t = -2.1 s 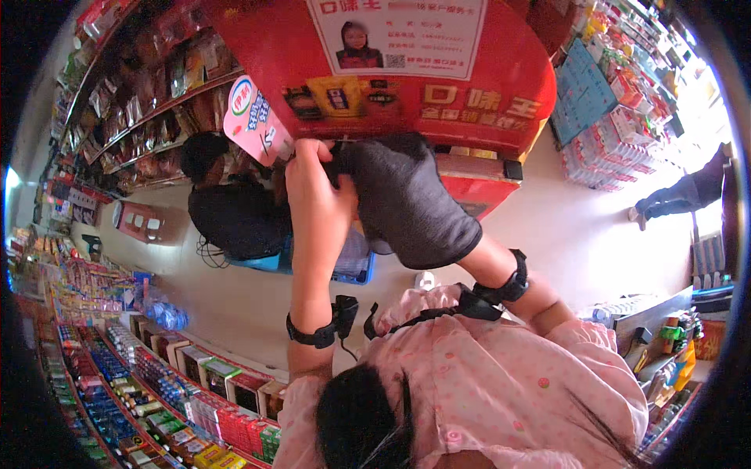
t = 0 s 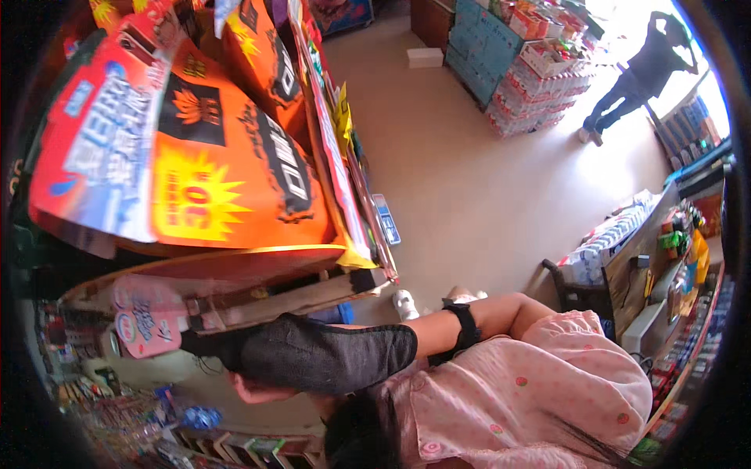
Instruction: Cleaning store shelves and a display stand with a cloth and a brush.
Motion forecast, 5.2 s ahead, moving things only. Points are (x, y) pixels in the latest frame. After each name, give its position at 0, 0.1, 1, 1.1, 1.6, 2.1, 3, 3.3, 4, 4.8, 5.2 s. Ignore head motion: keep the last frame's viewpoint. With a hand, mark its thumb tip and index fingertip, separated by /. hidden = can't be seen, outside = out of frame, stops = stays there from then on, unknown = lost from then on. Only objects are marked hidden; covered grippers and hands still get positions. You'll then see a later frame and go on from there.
dark gray cleaning cloth: (311, 354) (335, 365) (483, 211) (477, 200) (402, 172) (350, 174) (335, 118) (331, 160) (423, 124) (427, 186) (447, 193)
left hand: (274, 348)/(241, 366) (288, 352)/(252, 368) (419, 285)/(415, 277) (408, 292)/(408, 280) (359, 289)/(300, 306) (362, 290)/(299, 288) (336, 298)/(301, 312) (336, 295)/(299, 305) (340, 286)/(308, 298) (319, 302)/(297, 316) (320, 304)/(299, 324)
right hand: (307, 307)/(273, 324) (313, 378)/(279, 365) (480, 217)/(468, 205) (475, 205)/(457, 196) (388, 202)/(361, 190) (314, 202)/(290, 184) (300, 99)/(295, 75) (304, 192)/(293, 168) (392, 121)/(393, 111) (397, 177)/(401, 178) (423, 180)/(418, 180)

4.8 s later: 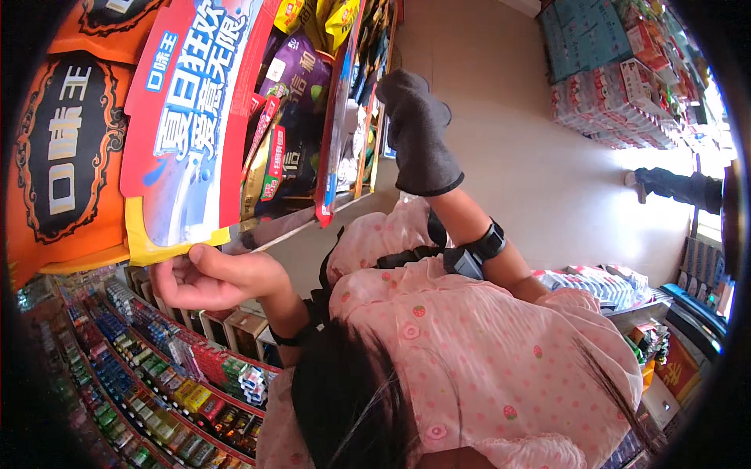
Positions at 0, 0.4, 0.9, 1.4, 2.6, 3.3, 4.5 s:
dark gray cleaning cloth: (418, 131) (432, 155) (522, 170) (593, 229) (612, 324) (562, 366) (550, 323)
black power adapter with cord: hidden (594, 345) (594, 345) (594, 345) (594, 345) (585, 332) (600, 392)
left hand: (185, 249)/(162, 257) (183, 253)/(162, 266) (509, 193)/(502, 184) (580, 273)/(604, 240) (632, 310)/(633, 311) (584, 329)/(576, 339) (596, 388)/(598, 395)
right hand: (385, 103)/(389, 106) (408, 124)/(402, 121) (513, 140)/(512, 145) (604, 204)/(604, 202) (609, 310)/(599, 322) (560, 367)/(560, 374) (562, 318)/(552, 328)

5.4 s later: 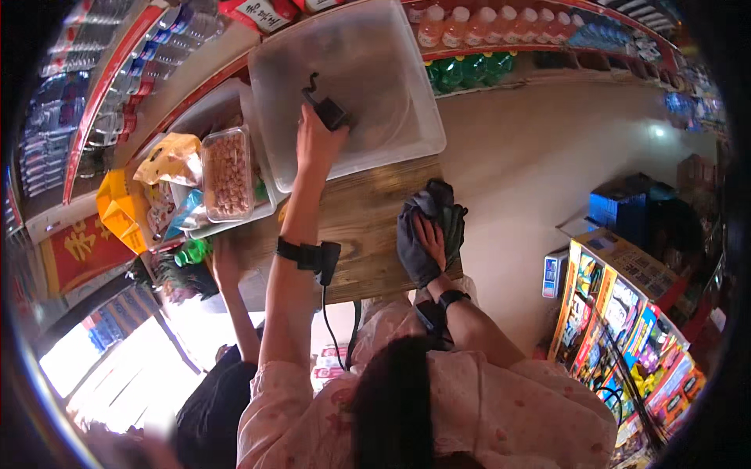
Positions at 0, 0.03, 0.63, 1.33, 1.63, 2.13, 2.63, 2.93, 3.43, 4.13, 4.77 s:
dark gray cleaning cloth: (429, 229) (429, 230) (434, 204) (398, 238) (443, 228) (435, 218) (386, 191) (323, 236) (388, 246) (284, 243) (395, 248)
yellow bottle opener and small brush: (283, 211) (283, 211) (283, 211) (283, 211) (283, 211) (307, 202) (311, 298) (306, 317) (288, 325) (300, 373) (284, 286)
left hand: (344, 125)/(313, 106) (343, 127)/(312, 108) (388, 279)/(373, 262) (383, 283)/(374, 263) (354, 246)/(342, 229) (316, 214)/(305, 205) (330, 303)/(320, 301) (326, 320)/(315, 319) (309, 324)/(298, 322) (314, 363)/(315, 364) (299, 285)/(290, 280)
right hand: (407, 243)/(407, 221) (407, 243)/(407, 221) (413, 202)/(421, 173) (384, 257)/(377, 232) (423, 232)/(422, 209) (426, 207)/(438, 178) (357, 182)/(373, 150) (305, 242)/(290, 222) (373, 247)/(360, 230) (269, 245)/(257, 221) (382, 249)/(367, 234)

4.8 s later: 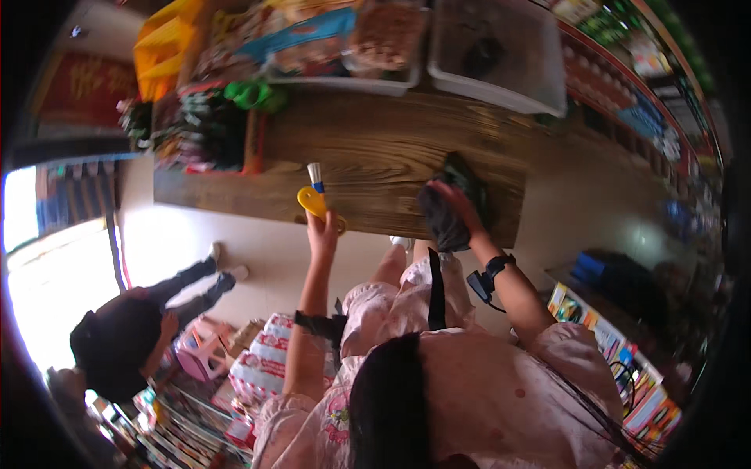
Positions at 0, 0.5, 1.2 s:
dark gray cleaning cloth: (452, 205) (487, 227) (368, 202)
yellow bottle opener and small brush: (316, 202) (329, 132) (355, 135)
left hand: (330, 209)/(319, 201) (337, 146)/(317, 141) (334, 274)/(325, 270)
right hand: (438, 202)/(430, 182) (478, 211)/(502, 198) (345, 212)/(330, 191)

